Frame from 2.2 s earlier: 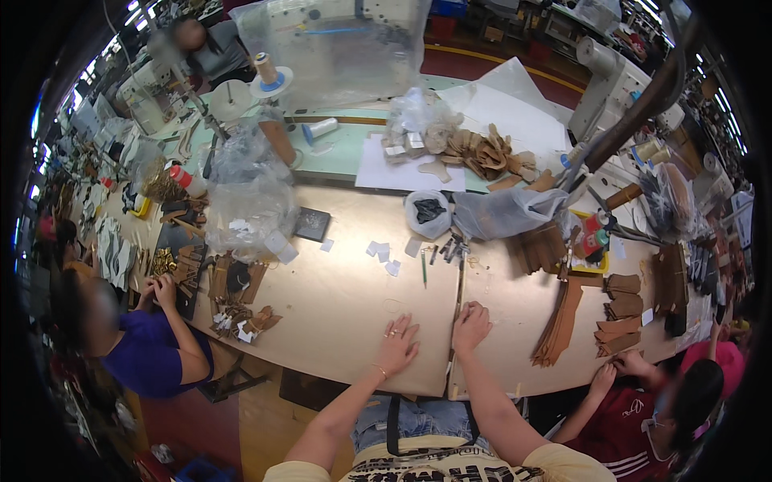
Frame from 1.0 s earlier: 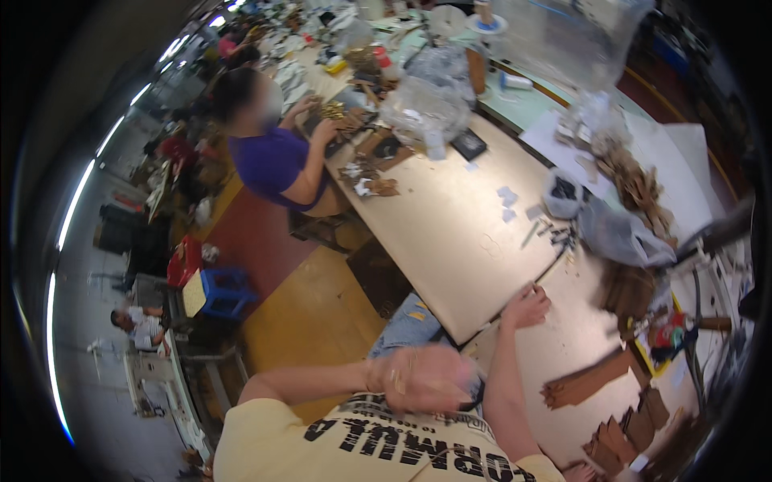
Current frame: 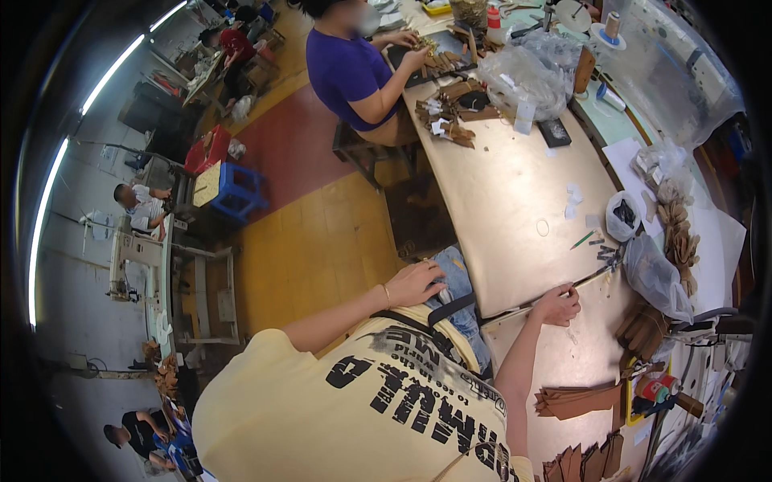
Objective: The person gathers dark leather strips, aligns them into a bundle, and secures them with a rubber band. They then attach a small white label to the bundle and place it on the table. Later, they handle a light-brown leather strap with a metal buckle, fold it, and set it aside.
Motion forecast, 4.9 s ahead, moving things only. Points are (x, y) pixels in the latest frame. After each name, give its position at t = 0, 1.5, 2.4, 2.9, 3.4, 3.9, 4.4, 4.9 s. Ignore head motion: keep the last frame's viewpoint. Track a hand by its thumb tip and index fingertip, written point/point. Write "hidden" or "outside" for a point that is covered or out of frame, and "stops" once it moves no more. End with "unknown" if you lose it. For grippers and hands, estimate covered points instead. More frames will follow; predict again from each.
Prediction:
brown leather strap bundle with white labels: (434, 114) (447, 114) (264, 310) (216, 244) (176, 233) (170, 235) (173, 247) (160, 234)
brown leather strap bundle with white labels: (455, 133) (442, 141) (309, 185) (217, 183) (171, 201) (165, 225) (170, 242) (158, 232)
left hand: (442, 288)/(441, 277) (446, 129)/(439, 119) (255, 304)/(267, 315) (212, 239)/(222, 244) (171, 234)/(176, 232) (167, 232)/(172, 236) (172, 239)/(171, 250) (160, 220)/(158, 226)
right hand: (571, 284)/(571, 291) (455, 160)/(465, 162) (329, 189)/(334, 193) (228, 178)/(231, 182) (175, 200)/(181, 203) (163, 226)/(171, 225) (170, 243)/(176, 239) (161, 229)/(162, 228)

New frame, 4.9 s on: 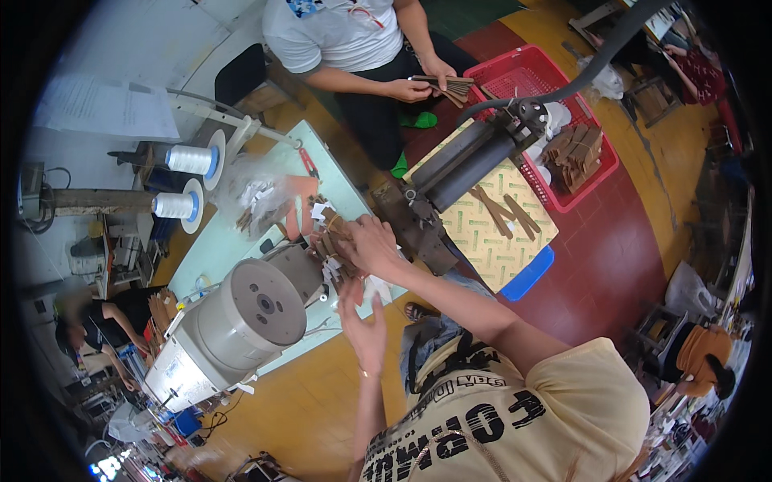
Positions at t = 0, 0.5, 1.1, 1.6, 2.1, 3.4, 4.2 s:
brown leather strap bundle with white labels: (334, 260) (336, 276) (336, 276) hidden hidden hidden hidden
left hand: (378, 297)/(355, 284) outside outside outside (445, 472)/(452, 470) outside outside
right hand: (346, 244)/(350, 231) (338, 320)/(335, 319) (382, 450)/(380, 448) (381, 474)/(380, 474) (360, 448)/(356, 445) outside outside

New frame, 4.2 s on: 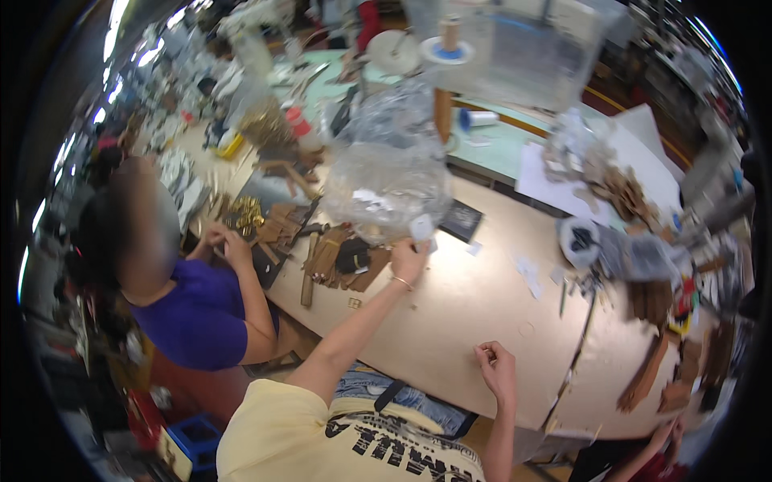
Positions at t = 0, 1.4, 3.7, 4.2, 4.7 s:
white card tag: (422, 231) (337, 301) (286, 185) stops
left hand: (431, 243)/(421, 246) (330, 313)/(334, 306) (380, 361)/(385, 353) (376, 363)/(384, 356) (362, 362)/(369, 357)
right hand: (481, 345)/(485, 346) (410, 216)/(408, 232) unknown

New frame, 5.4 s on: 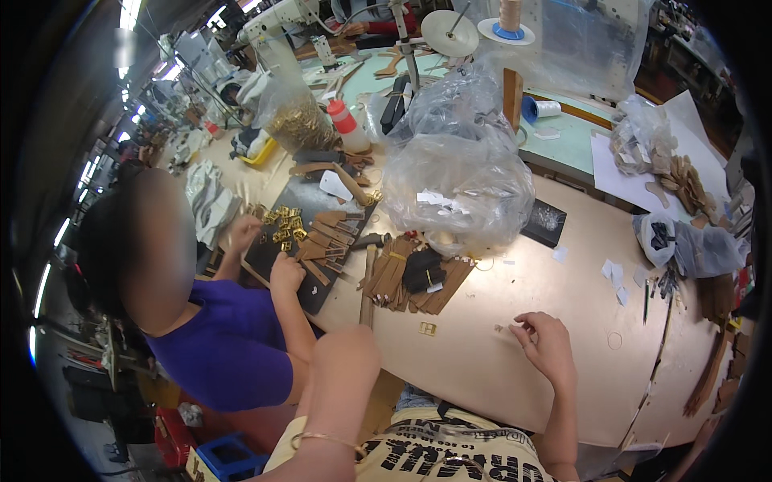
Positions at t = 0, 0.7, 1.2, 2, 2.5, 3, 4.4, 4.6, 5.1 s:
left hand: (368, 358)/(380, 292) (369, 271)/(359, 245) (437, 286)/(417, 244) (425, 284)/(417, 238) (457, 312)/(487, 262) (427, 310)/(436, 272) (501, 359)/(501, 358) (518, 351)/(520, 351) (542, 369)/(546, 369)
right hand: (516, 327)/(521, 324) (522, 362)/(526, 359) (520, 359)/(524, 357) (653, 414)/(682, 384) unknown

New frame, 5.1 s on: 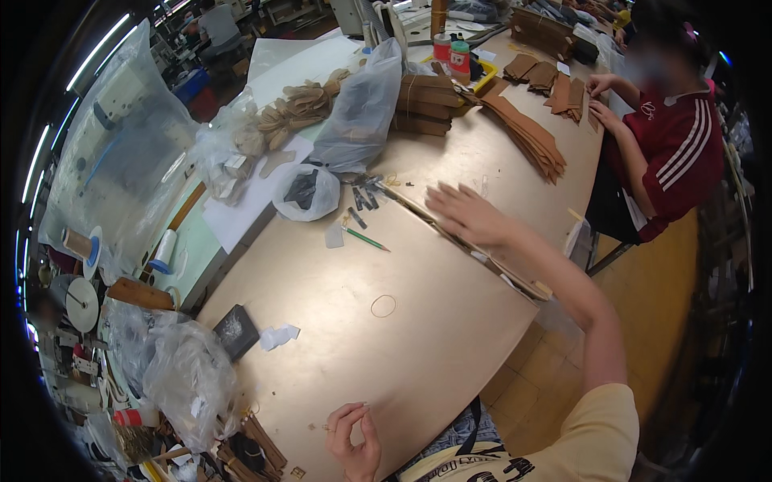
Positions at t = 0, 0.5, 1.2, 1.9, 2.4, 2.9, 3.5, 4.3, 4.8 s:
small dark strip: hidden hidden hidden (480, 248) (505, 250) stops
left hand: (363, 414)/(364, 410) (375, 414)/(377, 410) (366, 419)/(366, 415) (383, 425)/(383, 419) (390, 418)/(389, 410) (396, 414)/(393, 406) (310, 442)/(299, 438) (277, 468)/(265, 466) (256, 467)/(245, 466)
right hand: (442, 222)/(430, 200) (470, 179)/(474, 162) (524, 274)/(518, 265) (489, 243)/(486, 236) (511, 232)/(505, 224) (561, 275)/(562, 274) (544, 200)/(543, 182) (272, 441)/(252, 438) (266, 440)/(247, 434)

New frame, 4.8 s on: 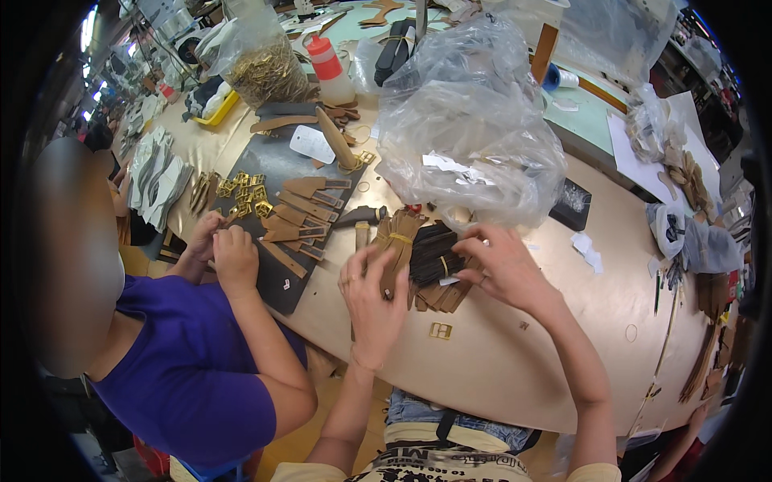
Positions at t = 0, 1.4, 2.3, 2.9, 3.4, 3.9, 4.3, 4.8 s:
banded tan leather strap bundle: (397, 248) (345, 327) (390, 354) (417, 359) (425, 346) (486, 381) (550, 376) (551, 367)
banded tan leather strap bundle: hidden (384, 254) (384, 254) (384, 254) (384, 254) (384, 254) (384, 254) (386, 237)
left hand: (406, 271)/(393, 254) (311, 325)/(351, 290) (366, 340)/(424, 338) (397, 355)/(447, 343) (382, 316)/(460, 327) (459, 342)/(512, 373) (456, 320)/(459, 298) (386, 250)/(366, 230)
right hand: (465, 275)/(463, 250) (501, 285)/(500, 274) (405, 249)/(389, 233) (403, 254)/(380, 233) (502, 309)/(497, 284) (510, 383)/(511, 319) (565, 372)/(577, 333) (567, 362)/(577, 327)

